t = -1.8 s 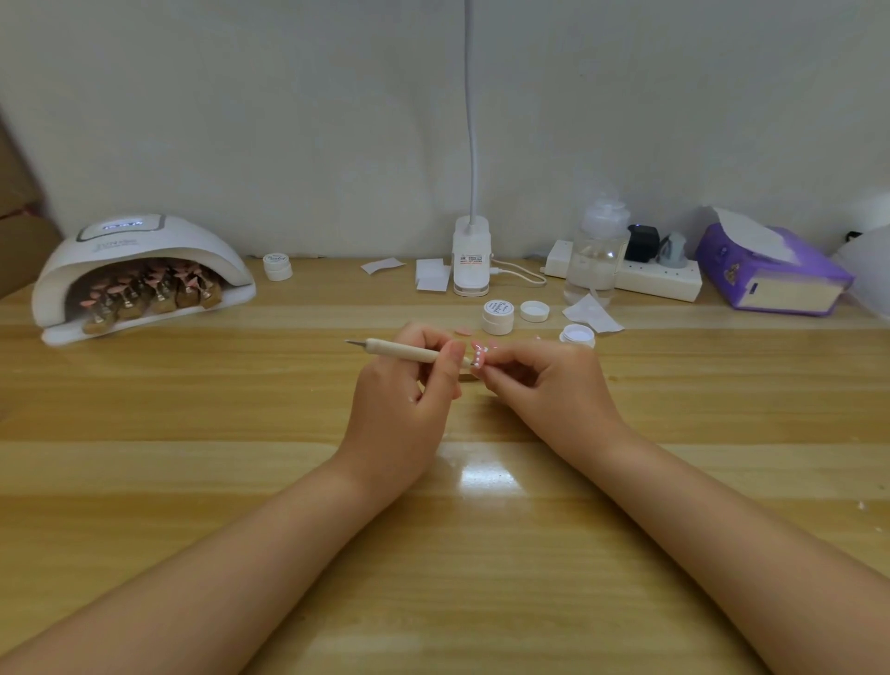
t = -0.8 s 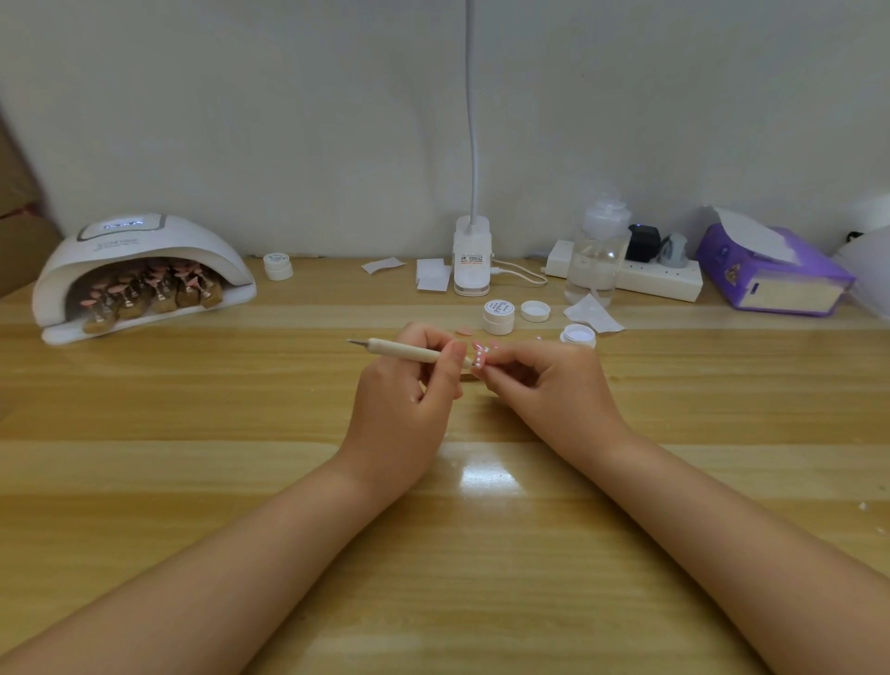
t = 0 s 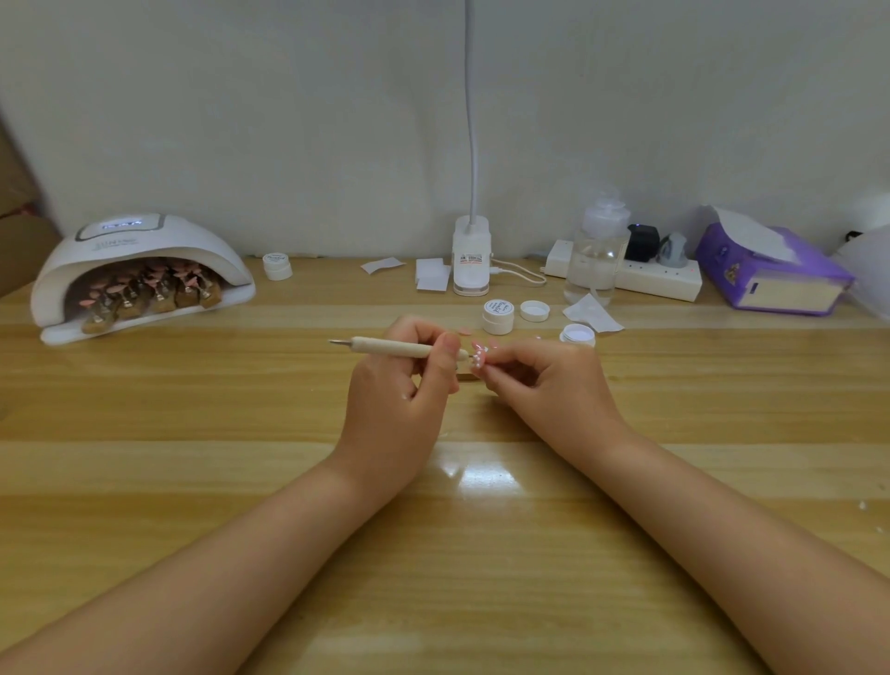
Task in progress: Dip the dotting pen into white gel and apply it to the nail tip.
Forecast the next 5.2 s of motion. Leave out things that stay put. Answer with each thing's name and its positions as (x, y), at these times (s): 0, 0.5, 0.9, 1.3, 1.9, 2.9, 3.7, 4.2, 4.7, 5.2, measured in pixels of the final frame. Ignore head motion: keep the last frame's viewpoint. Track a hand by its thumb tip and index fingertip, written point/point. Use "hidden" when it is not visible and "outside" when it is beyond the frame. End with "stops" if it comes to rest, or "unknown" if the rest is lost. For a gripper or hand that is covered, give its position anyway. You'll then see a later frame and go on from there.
white dotting pen: (403, 349) (385, 325) (374, 333) (376, 337) (383, 339) (381, 340) (378, 334) (382, 325) (379, 328) (398, 333)
pink nail tip on metal stand: (480, 359) (480, 358) (499, 341) (532, 323) (513, 352) stops
open jar of white gel: (577, 337) (577, 337) (577, 337) (577, 337) (577, 337) (577, 337) (587, 319) (481, 366) (477, 371) (472, 374)
left hand: (453, 329)/(463, 348) (438, 297)/(450, 319) (419, 308)/(429, 329) (421, 314)/(429, 336) (425, 317)/(433, 341) (424, 321)/(431, 344) (423, 314)/(431, 337) (427, 310)/(428, 342) (425, 310)/(426, 342) (441, 321)/(440, 356)
right hand: (481, 369)/(472, 358) (483, 368)/(475, 358) (495, 345)/(491, 345) (527, 321)/(527, 324) (511, 345)/(508, 359) (590, 322)/(625, 302) (569, 328)/(595, 319) (470, 391)/(497, 370) (467, 392)/(487, 367) (462, 396)/(486, 372)

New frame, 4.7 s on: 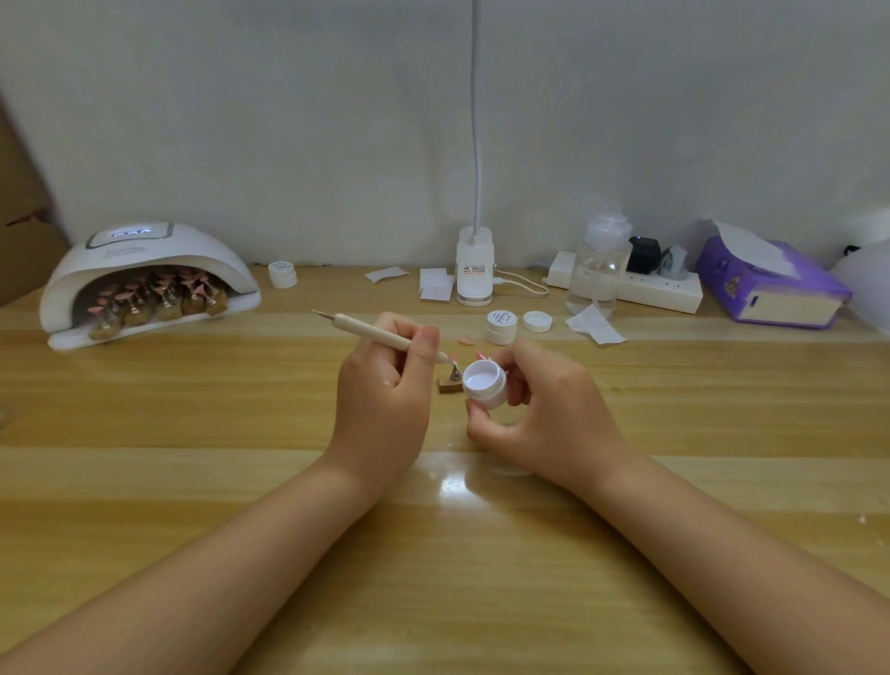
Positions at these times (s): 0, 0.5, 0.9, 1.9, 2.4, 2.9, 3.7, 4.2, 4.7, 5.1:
white dotting pen: (387, 338) (404, 344) (408, 345) (382, 311) (375, 321) (356, 340) (360, 345) stops
open jar of white gel: (484, 383) (479, 385) (477, 386) (480, 385) (479, 387) (522, 334) (589, 353) stops
left hand: (432, 322)/(432, 353) (447, 332)/(446, 366) (450, 334)/(449, 368) (422, 285)/(434, 329) (406, 285)/(420, 326) (387, 324)/(405, 335) (391, 328)/(406, 341) (391, 328)/(406, 341) (394, 332)/(409, 345) (398, 334)/(413, 347)
right hand: (471, 402)/(491, 378) (467, 406)/(490, 383) (467, 407)/(491, 386) (466, 406)/(490, 383) (462, 407)/(487, 384) (495, 354)/(529, 343) (579, 354)/(599, 345) (583, 323)/(612, 304) (492, 362)/(498, 367) (491, 356)/(496, 372)

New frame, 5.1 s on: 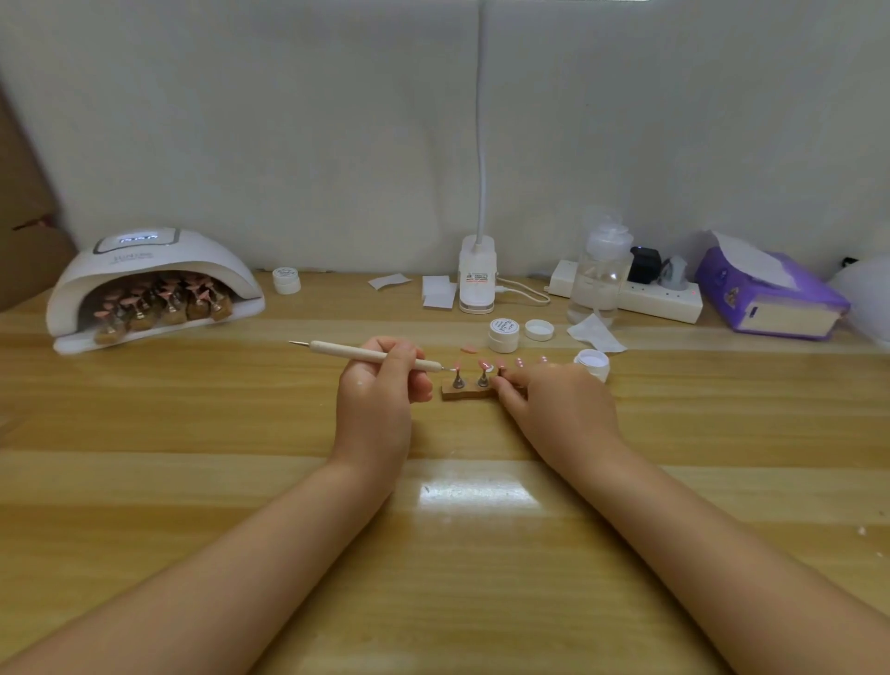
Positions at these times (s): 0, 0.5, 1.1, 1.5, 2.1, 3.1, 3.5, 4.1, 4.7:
white dotting pen: (371, 356) (375, 357) (374, 358) (373, 355) (400, 360) stops
pink nail tip on metal stand: (502, 373) (502, 372) (499, 372) (497, 374) (477, 382) stops
left hand: (403, 342)/(418, 355) (407, 343)/(421, 358) (408, 342)/(422, 359) (405, 339)/(419, 356) (444, 343)/(457, 367) stops
right hand: (495, 365)/(498, 380) (497, 362)/(505, 376) (496, 361)/(501, 378) (497, 374)/(498, 382) (477, 389)/(474, 389) stops

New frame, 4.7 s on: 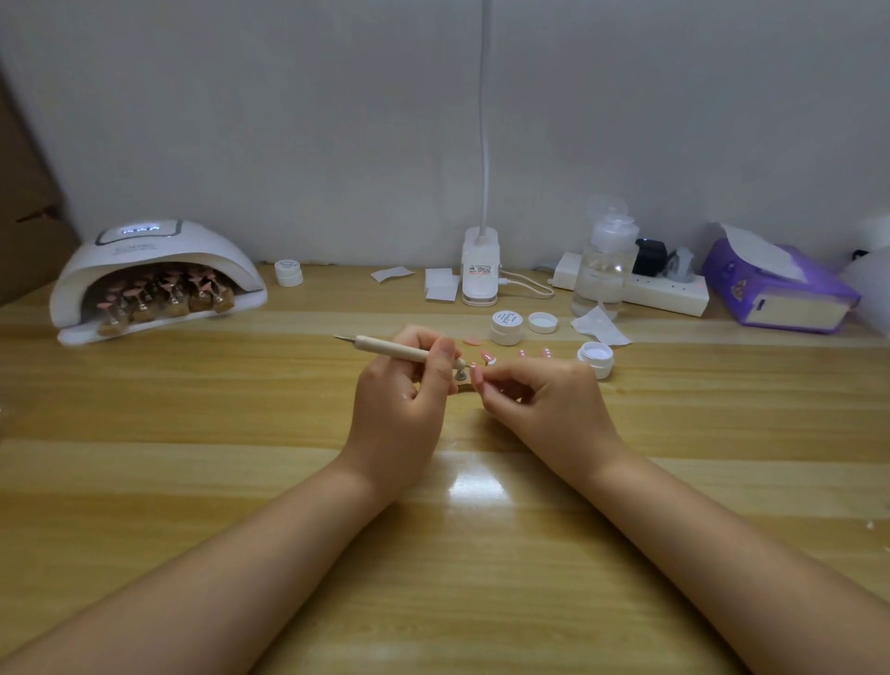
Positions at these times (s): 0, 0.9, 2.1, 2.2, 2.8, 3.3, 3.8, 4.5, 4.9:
white dotting pen: (405, 352) (402, 351) (410, 355) (411, 355) (411, 355) (410, 354) (411, 354) (388, 336) (404, 352)
left hand: (447, 335)/(459, 358) (447, 336)/(457, 355) (450, 339)/(457, 361) (451, 339)/(459, 361) (452, 341)/(458, 362) (452, 339)/(459, 360) (452, 339)/(458, 361) (434, 307)/(451, 323) (448, 335)/(461, 355)

